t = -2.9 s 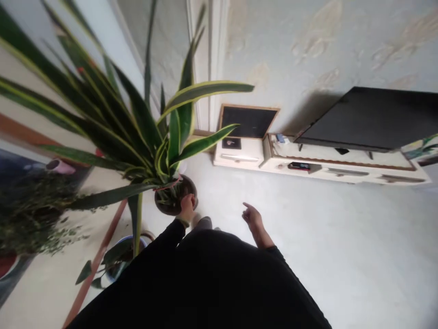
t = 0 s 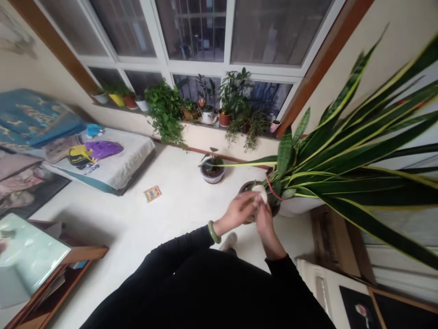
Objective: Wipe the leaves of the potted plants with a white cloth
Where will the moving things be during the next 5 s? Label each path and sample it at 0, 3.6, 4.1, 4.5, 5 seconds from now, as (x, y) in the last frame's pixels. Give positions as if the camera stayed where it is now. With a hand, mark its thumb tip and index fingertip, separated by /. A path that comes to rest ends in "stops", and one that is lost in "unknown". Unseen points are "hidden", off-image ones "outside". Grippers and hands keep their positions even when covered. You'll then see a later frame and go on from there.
white cloth: (260, 193) (212, 161) (207, 173) (208, 170) (210, 162)
left hand: (259, 203)/(262, 195) (210, 166)/(214, 167) (208, 164)/(213, 167) (209, 165)/(213, 169) (206, 163)/(213, 163)
right hand: (258, 193)/(252, 190) (215, 164)/(213, 161) (210, 174)/(206, 172) (211, 171)/(208, 169) (212, 165)/(210, 163)

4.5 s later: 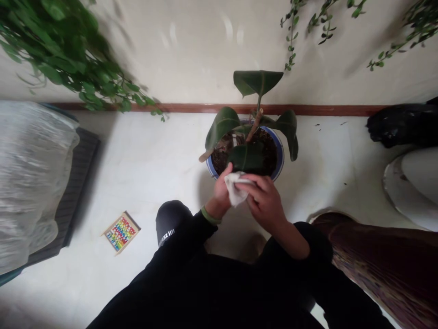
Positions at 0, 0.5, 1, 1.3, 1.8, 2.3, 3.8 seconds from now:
white cloth: (236, 187) (235, 150) (244, 182) (245, 142) (238, 198) (235, 179) (242, 194)
left hand: (231, 158)/(247, 170) (219, 155)/(243, 150) (231, 156)/(242, 156) (235, 161)/(246, 157) (232, 157)/(243, 160) (225, 156)/(239, 157) (238, 160)/(235, 157)
right hand: (249, 191)/(234, 184) (248, 162)/(234, 153) (260, 181)/(248, 183) (250, 154)/(242, 142) (252, 201)/(243, 208) (248, 186)/(240, 188) (231, 195)/(234, 184)

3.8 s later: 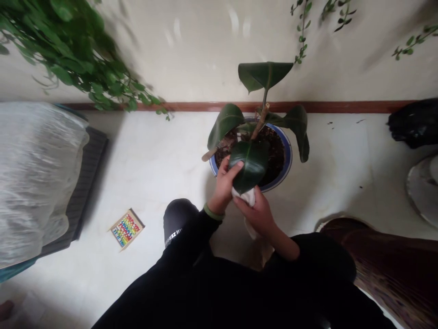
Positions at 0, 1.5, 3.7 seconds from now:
white cloth: (245, 196) (202, 123) (230, 108)
left hand: (241, 159)/(238, 156) (188, 128)/(200, 114) (182, 130)/(192, 115)
right hand: (233, 196)/(237, 185) (205, 139)/(199, 129) (231, 114)/(228, 95)

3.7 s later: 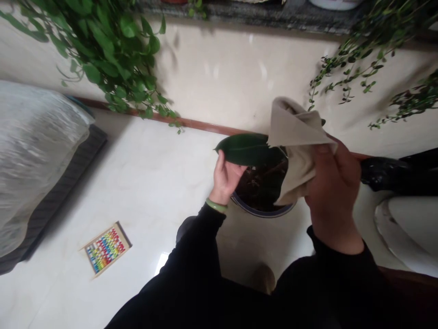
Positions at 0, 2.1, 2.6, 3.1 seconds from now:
white cloth: (296, 142) (256, 160) (220, 149) (260, 182)
left hand: (221, 148)/(232, 137) (230, 146)/(247, 143) unknown
right hand: (303, 148)/(291, 132) (270, 149)/(257, 143) (220, 159)/(214, 150) (277, 157)/(259, 156)

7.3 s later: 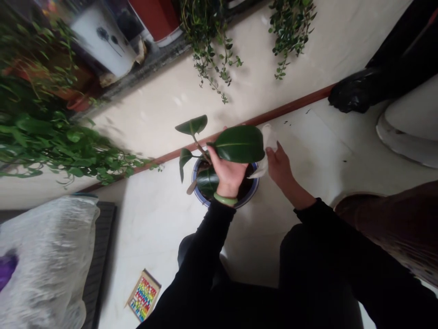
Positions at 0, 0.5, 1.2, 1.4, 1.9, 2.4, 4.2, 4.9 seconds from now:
white cloth: (266, 148) (240, 144) (260, 140) (266, 138) (231, 161) hidden hidden (241, 165)
left hand: (207, 142)/(231, 126) (229, 145)/(243, 128) (224, 143)/(245, 130) (229, 146)/(250, 133) (255, 172)/(259, 164) (234, 179)/(230, 174) (215, 172)/(224, 167) (214, 171)/(223, 167)
right hand: (267, 145)/(264, 142) (246, 153)/(240, 139) unknown

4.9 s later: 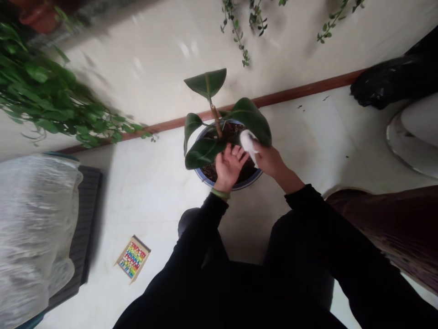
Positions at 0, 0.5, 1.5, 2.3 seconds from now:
white cloth: (249, 144) (244, 160) (236, 189) (182, 173)
left hand: (220, 146)/(232, 143) (239, 162)/(245, 160) (236, 196)/(236, 190) (180, 179)/(184, 175)

